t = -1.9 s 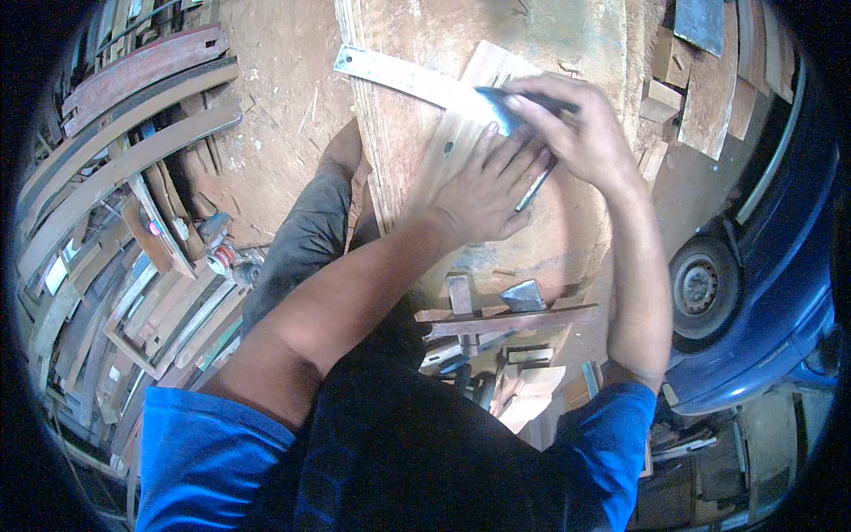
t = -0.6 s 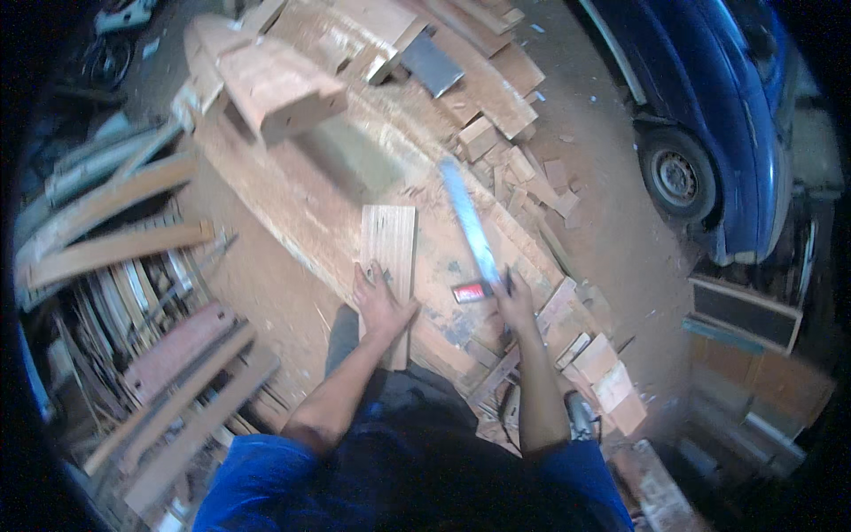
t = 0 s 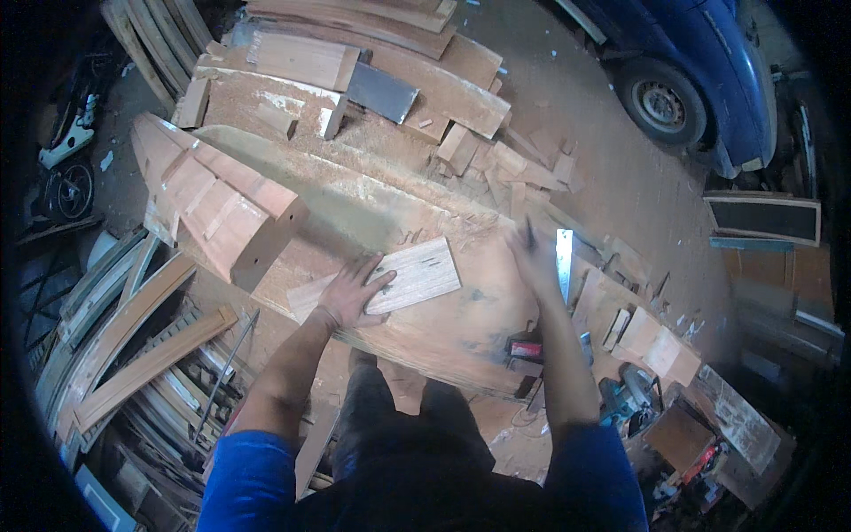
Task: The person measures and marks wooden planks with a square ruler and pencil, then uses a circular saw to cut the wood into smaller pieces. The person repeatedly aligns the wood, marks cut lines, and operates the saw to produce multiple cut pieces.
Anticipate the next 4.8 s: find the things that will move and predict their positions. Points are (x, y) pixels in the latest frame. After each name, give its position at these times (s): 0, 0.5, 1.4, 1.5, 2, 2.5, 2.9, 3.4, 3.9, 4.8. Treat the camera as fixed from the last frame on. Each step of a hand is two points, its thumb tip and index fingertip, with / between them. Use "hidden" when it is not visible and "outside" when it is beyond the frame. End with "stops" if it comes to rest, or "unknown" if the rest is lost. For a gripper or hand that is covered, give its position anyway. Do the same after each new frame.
pale wooden plank with dark knots: (386, 282) (387, 278) (432, 290) (437, 297) (467, 390) (467, 390) (445, 342) (464, 356) (463, 353) (471, 356)
dark pencil: (529, 235) (507, 275) (468, 339) (473, 356) (441, 383) hidden hidden hidden hidden hidden
small reddish wood block: hidden (466, 153) (435, 334) (435, 334) (435, 334) (435, 334) hidden hidden hidden hidden
wooden cross-shaped saw guide: (582, 306) (582, 306) (582, 306) (582, 306) (582, 306) (582, 306) (582, 306) (582, 306) (582, 306) (432, 338)
left hand: (382, 315)/(392, 271) (383, 316)/(392, 274) (397, 319)/(416, 275) (404, 326)/(423, 283) outside (399, 346)/(399, 287) (379, 328)/(397, 276) (392, 335)/(412, 288) (409, 342)/(414, 290) (411, 348)/(412, 296)
right hand: (509, 237)/(520, 228) (460, 153)/(474, 162) (460, 335)/(467, 325) (464, 353)/(468, 342) (430, 379)/(425, 376) (483, 472)/(489, 441) outside outside (540, 393)/(569, 392) (412, 373)/(431, 358)

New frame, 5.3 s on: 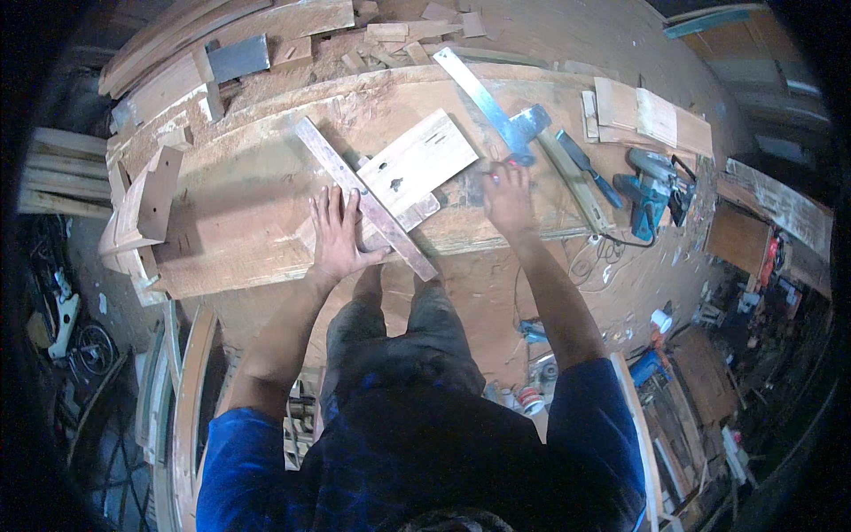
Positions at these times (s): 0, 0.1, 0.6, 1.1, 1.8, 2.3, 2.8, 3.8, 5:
pale wooden plank with dark knots: (395, 180) (394, 181) (381, 179) (375, 188) (360, 209) (366, 206) (367, 215) (374, 214) (378, 208)
wooden cross-shaped saw guide: (368, 202) (365, 203) (368, 194) (366, 191) (368, 177) (390, 178) (393, 186) (397, 184) (385, 165)
teal circular saw: (654, 190) (654, 190) (655, 181) (675, 221) (458, 224) (461, 223) (459, 224) (465, 221) (442, 218)
left hand: (386, 251)/(352, 192) (385, 251)/(346, 193) (394, 245)/(355, 186) (394, 245)/(356, 185) (401, 236)/(363, 177) (401, 226)/(370, 171) (390, 222)/(360, 172) (378, 220)/(363, 172) (397, 232)/(372, 175)
right hand: (487, 191)/(487, 172) (507, 187)/(509, 170) (619, 193)/(621, 186) (684, 231)/(690, 225) (481, 264)/(486, 233) (482, 260)/(488, 234) (479, 261)/(484, 225) (486, 258)/(491, 226) (468, 250)/(472, 224)

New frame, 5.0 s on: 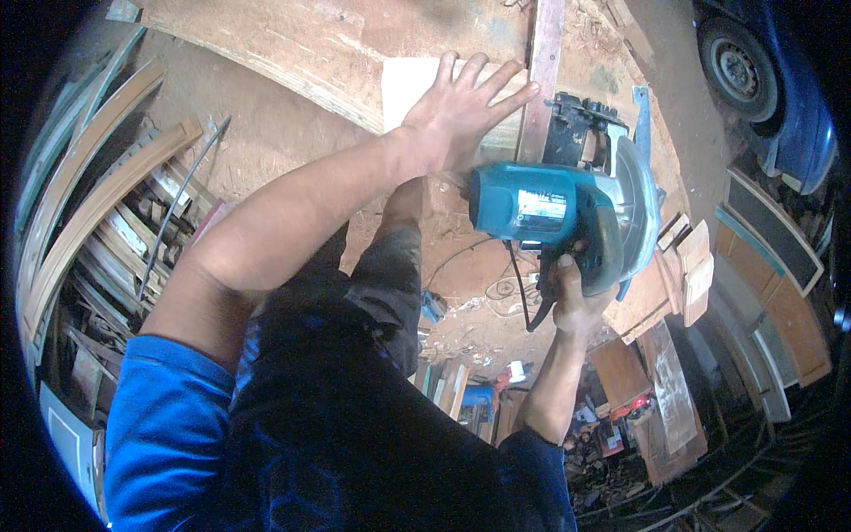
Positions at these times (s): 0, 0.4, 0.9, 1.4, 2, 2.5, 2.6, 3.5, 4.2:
pale wooden plank with dark knots: (499, 117) (499, 112) (502, 113) (490, 106) (471, 101) (408, 86) (410, 79) (378, 18) (378, 18)
wooden cross-shaped saw guide: (541, 90) (542, 88) (541, 93) (541, 94) (543, 75) (546, 30) (549, 20) (437, 20) (437, 20)
teal circular saw: (569, 202) (576, 190) (581, 173) (588, 157) (599, 146) (632, 149) (650, 153) (648, 334) (641, 302)
left hand: (479, 154)/(536, 88) (460, 160)/(533, 87) (466, 169)/(531, 91) (479, 170)/(529, 94) (493, 167)/(527, 96) (492, 177)/(507, 102) (495, 164)/(500, 101) (358, 92)/(343, 55) (248, 97)/(251, 109)
right hand: (565, 256)/(584, 235) (570, 245)/(585, 227) (580, 227)/(593, 213) (583, 210)/(596, 194) (576, 198)/(592, 175) (560, 166)/(574, 140) (567, 153)/(579, 130) (627, 287)/(633, 285) (637, 234)/(646, 233)

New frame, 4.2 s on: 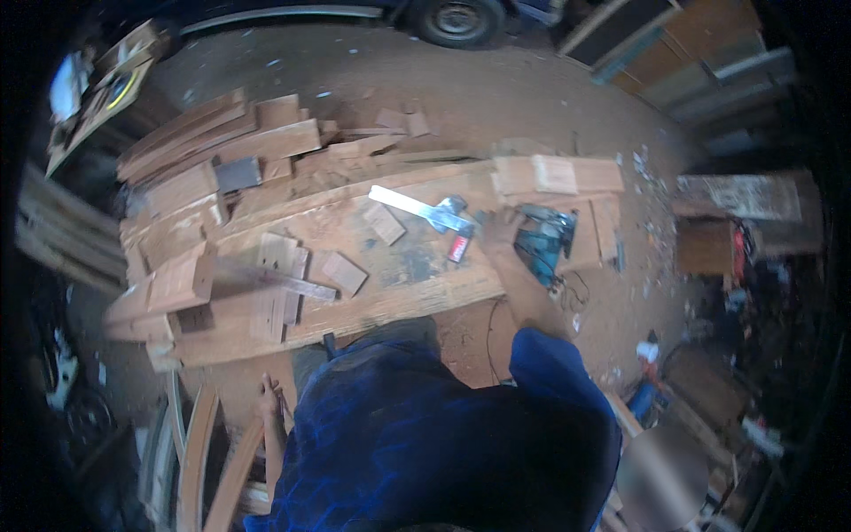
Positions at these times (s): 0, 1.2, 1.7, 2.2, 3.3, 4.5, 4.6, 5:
thin small wood slat: hidden (152, 320) (137, 291) (140, 287) (153, 286) (154, 292) (154, 291) (145, 287)
left hand: (266, 372)/(274, 377) (157, 314)/(164, 294) (153, 297)/(140, 288) (158, 298)/(147, 283) (158, 298)/(162, 299) (153, 297)/(167, 305) (156, 298)/(167, 308) (157, 300)/(148, 289)
right hand: (490, 226)/(499, 215) (164, 340)/(158, 314) (164, 290)/(164, 272) (166, 291)/(166, 273) (155, 273)/(160, 256) (160, 275)/(183, 274) (160, 273)/(182, 266) (170, 211)/(190, 201)

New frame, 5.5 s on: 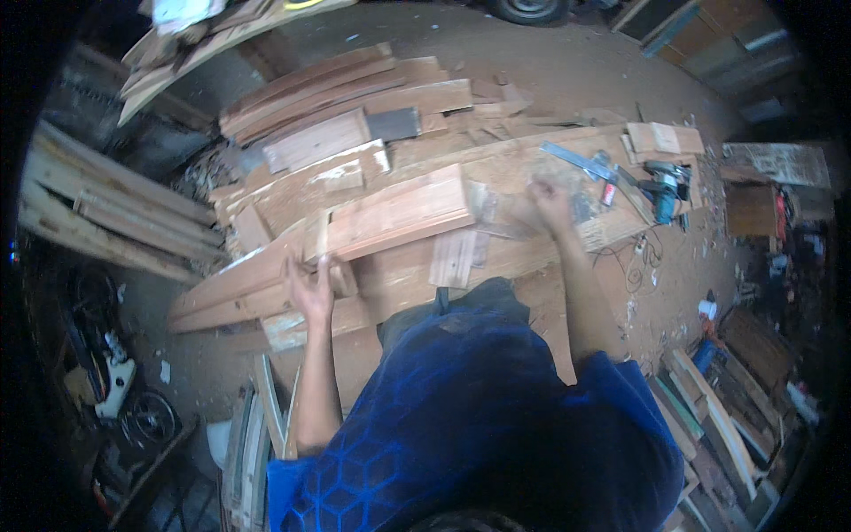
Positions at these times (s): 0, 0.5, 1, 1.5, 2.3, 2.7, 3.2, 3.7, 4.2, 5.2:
pale wooden plank with dark knots: (455, 253) (455, 253) (455, 253) (455, 253) (455, 253) (455, 253) (455, 253) (453, 233) (469, 229) (508, 236)
small reddish wood block: hidden hidden (530, 215) (524, 222) (422, 390) (440, 390) (492, 283) (456, 149) (458, 126) (458, 126)
wooden cross-shaped saw guide: (485, 229) (476, 218) (564, 177) (573, 181) (569, 177) (569, 177) (569, 177) (569, 177) (554, 171) (558, 188)
left hand: (325, 260)/(295, 252) (411, 291)/(393, 283) (507, 229)/(490, 217) (539, 235)/(501, 212) (416, 427)/(415, 387) (437, 433)/(436, 396) (486, 320)/(485, 304) (479, 251)/(451, 251) (483, 241)/(445, 232) (484, 234)/(476, 238)
right hand: (527, 184)/(532, 177) (506, 230)/(500, 208) (593, 207)/(593, 186) (616, 212)/(619, 196) (610, 261)/(613, 245) (574, 274)/(572, 260) (534, 291)/(519, 266) (506, 159)/(500, 157) (576, 201)/(577, 184) (542, 204)/(537, 202)

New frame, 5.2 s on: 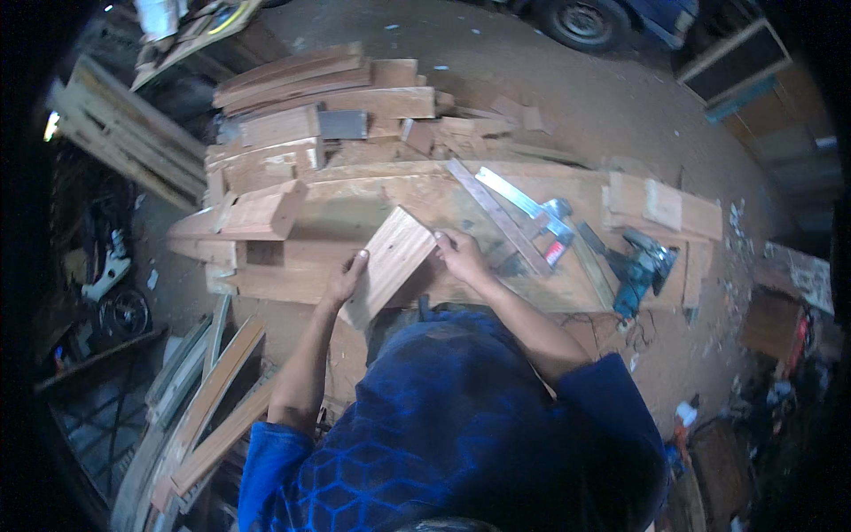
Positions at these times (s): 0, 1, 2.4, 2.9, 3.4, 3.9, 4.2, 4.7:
steel try square: (525, 203) (527, 207) (364, 277) stops
left hand: (364, 254)/(368, 255) (355, 287)/(347, 281) (383, 289)/(378, 272) stops
right hand: (434, 239)/(436, 235) (552, 234)/(557, 220) unknown

